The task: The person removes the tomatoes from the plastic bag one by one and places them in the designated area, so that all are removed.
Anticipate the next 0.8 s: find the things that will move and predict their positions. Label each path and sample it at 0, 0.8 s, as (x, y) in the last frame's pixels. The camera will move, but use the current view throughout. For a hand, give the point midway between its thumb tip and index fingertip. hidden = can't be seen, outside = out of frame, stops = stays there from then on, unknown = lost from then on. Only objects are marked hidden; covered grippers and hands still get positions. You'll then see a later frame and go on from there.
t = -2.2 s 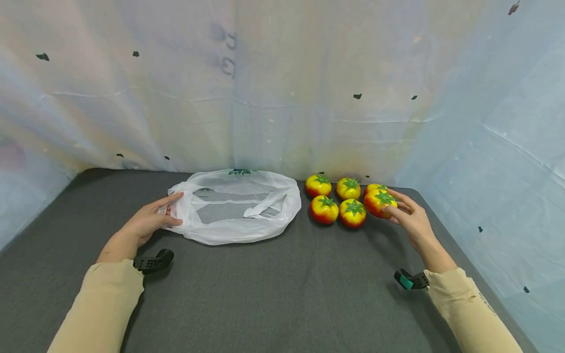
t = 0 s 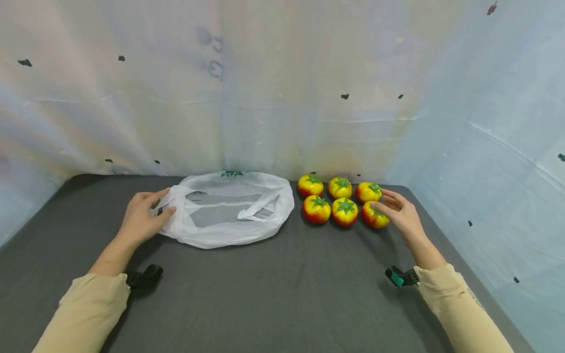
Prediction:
right hand: (374, 196) (343, 192)

